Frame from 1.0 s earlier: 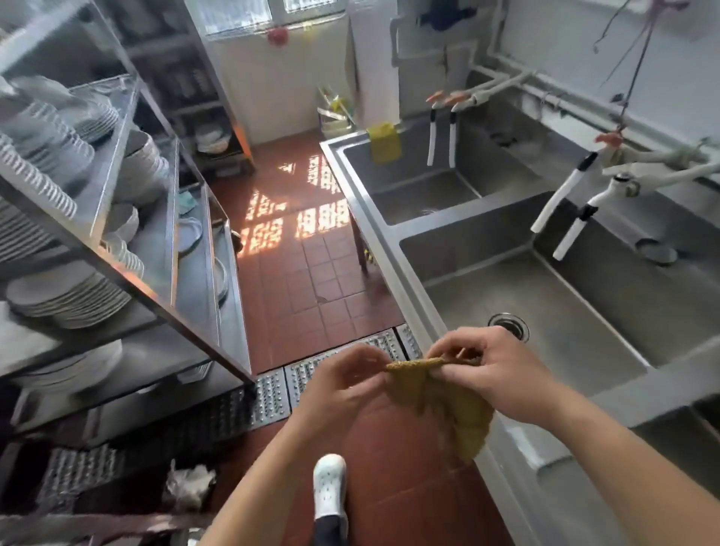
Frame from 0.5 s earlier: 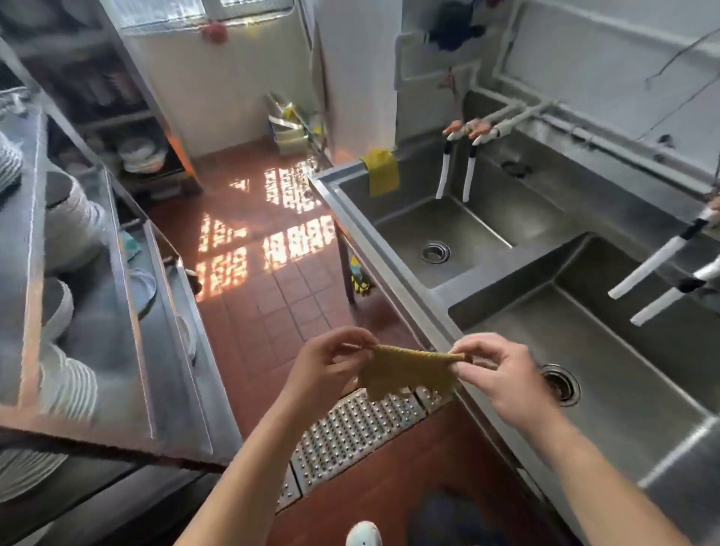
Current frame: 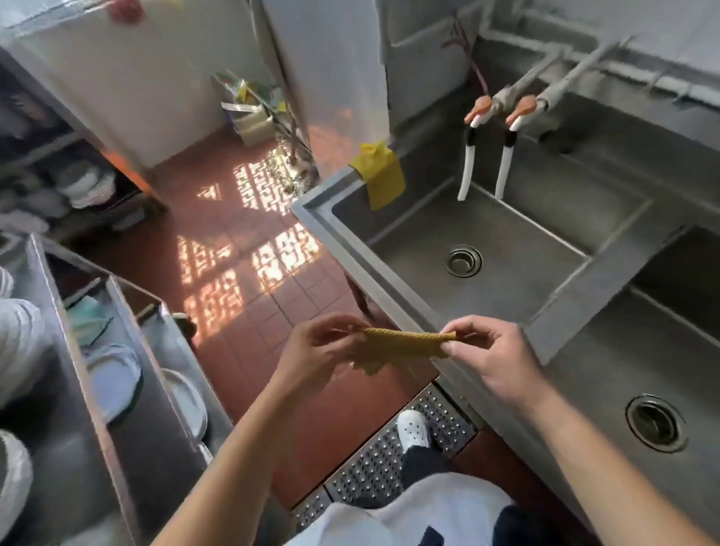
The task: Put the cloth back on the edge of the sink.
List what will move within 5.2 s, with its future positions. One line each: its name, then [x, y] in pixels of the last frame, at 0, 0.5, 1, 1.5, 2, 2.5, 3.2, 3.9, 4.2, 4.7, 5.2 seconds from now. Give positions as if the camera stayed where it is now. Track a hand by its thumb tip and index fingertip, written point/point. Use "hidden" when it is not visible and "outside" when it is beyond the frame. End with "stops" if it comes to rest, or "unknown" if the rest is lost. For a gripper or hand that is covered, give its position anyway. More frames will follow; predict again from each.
mustard-brown ragged cloth: [403, 346] [331, 211] [341, 154] [369, 167] [364, 165] [357, 173] outside hidden hidden hidden hidden
yellow rubber glove: [379, 173] [379, 173] [379, 173] [379, 173] [374, 181] [368, 176] outside hidden hidden hidden hidden
left hand: [364, 342]/[372, 331] [310, 194]/[315, 190] [329, 137]/[333, 137] [370, 142]/[375, 141] [364, 148]/[371, 144] [352, 154]/[360, 147] outside unknown
right hand: [443, 351]/[441, 345] [361, 213]/[356, 203] [366, 153]/[366, 148] [395, 157]/[399, 154] [385, 164]/[395, 166] [375, 183]/[384, 179] outside unknown

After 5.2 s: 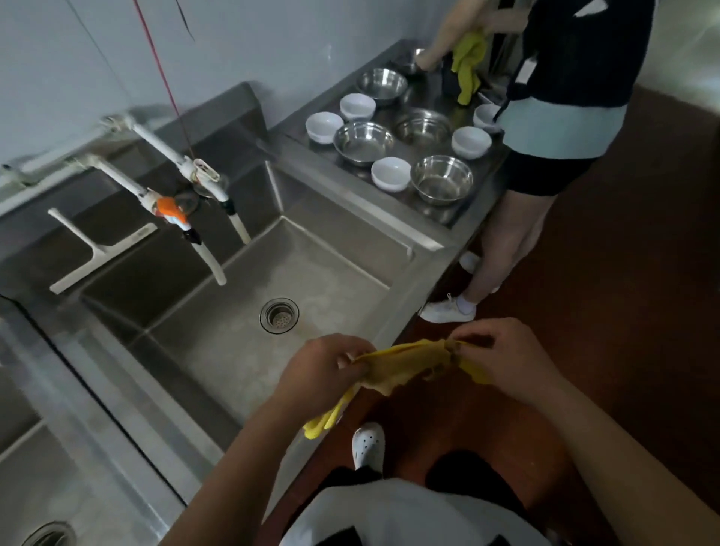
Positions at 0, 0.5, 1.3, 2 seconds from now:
mustard-brown ragged cloth: [405, 365] [411, 300] [423, 278] [409, 289]
yellow rubber glove: [394, 362] [438, 323] [406, 261] [411, 280]
left hand: [366, 365]/[379, 354] [408, 259]/[413, 258] [427, 309]/[406, 286] [405, 313]/[378, 284]
right hand: [454, 347]/[444, 345] [452, 303]/[447, 300] [454, 287]/[445, 260] [415, 290]/[404, 273]

